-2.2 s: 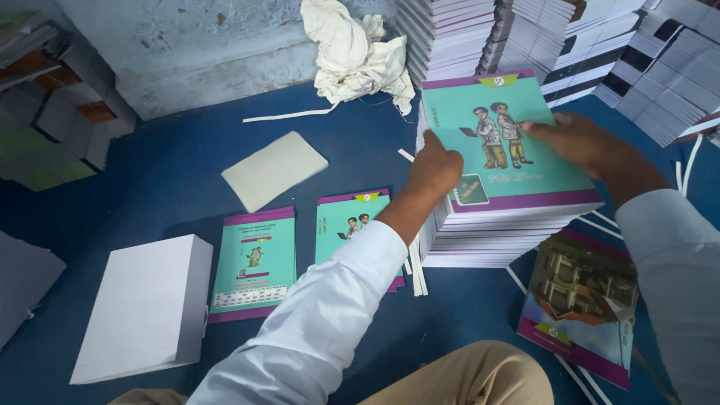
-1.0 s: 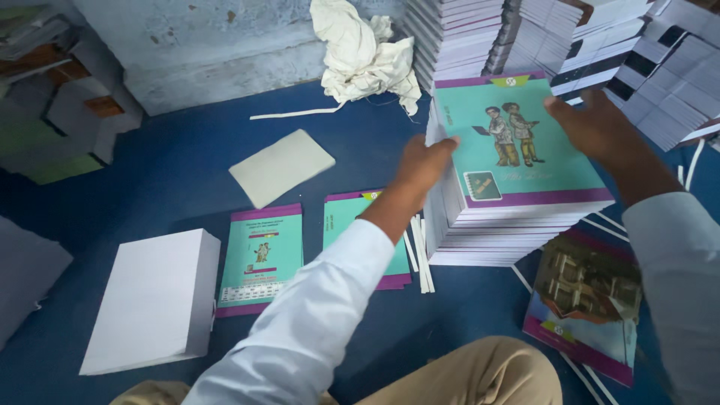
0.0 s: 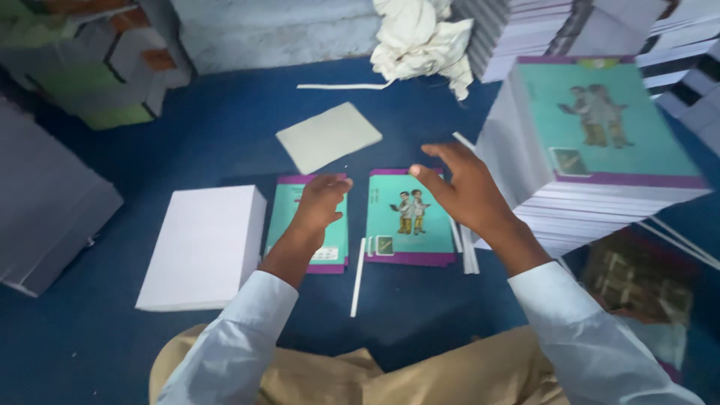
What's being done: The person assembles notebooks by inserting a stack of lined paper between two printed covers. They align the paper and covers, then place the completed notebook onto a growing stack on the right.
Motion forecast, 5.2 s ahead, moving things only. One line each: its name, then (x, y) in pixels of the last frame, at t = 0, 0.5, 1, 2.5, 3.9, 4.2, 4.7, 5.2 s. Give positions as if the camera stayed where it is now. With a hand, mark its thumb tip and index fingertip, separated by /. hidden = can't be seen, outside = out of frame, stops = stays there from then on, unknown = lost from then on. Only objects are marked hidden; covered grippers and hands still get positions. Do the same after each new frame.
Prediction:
left hand: (348, 183)/(338, 176) (329, 236)/(324, 229) (326, 244)/(322, 234) (247, 240)/(233, 231) (236, 233)/(227, 231) (239, 234)/(228, 232) (244, 234)/(233, 234) (254, 230)/(234, 235)
right hand: (417, 171)/(428, 150) (401, 230)/(406, 218) (402, 254)/(407, 239) (403, 264)/(406, 248) (404, 264)/(406, 247) (404, 260)/(406, 244) (295, 221)/(297, 223) (252, 217)/(248, 237)

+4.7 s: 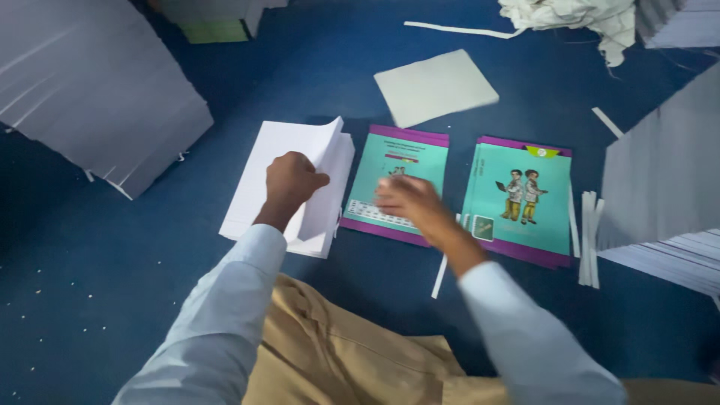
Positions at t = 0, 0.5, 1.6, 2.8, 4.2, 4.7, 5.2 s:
bunch of white lined paper: (286, 181) (286, 182) (296, 183) (385, 159) (508, 236) (467, 154) (428, 184)
left hand: (324, 182)/(312, 179) (336, 180)/(314, 181) (291, 154)/(309, 170) (310, 141)/(317, 135) (428, 238)/(462, 215) (431, 180)/(428, 166) (409, 184)/(403, 171)
right hand: (386, 180)/(383, 182) (336, 165)/(324, 185) (325, 178)/(327, 182) (429, 176)/(428, 159) (523, 209)/(476, 207) (532, 175)/(485, 173) (461, 217)/(462, 205)

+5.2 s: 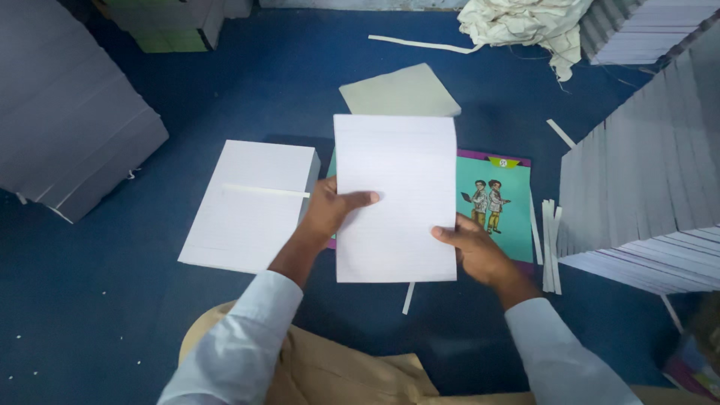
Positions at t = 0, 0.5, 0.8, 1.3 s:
bunch of white lined paper: (396, 198) (390, 211) (386, 227) (386, 225)
left hand: (377, 199)/(371, 185) (372, 210)/(364, 197) (368, 223)/(355, 214) (364, 218)/(355, 210)
right hand: (430, 229)/(431, 217) (422, 234)/(422, 222) (416, 245)/(415, 241) (416, 245)/(416, 243)

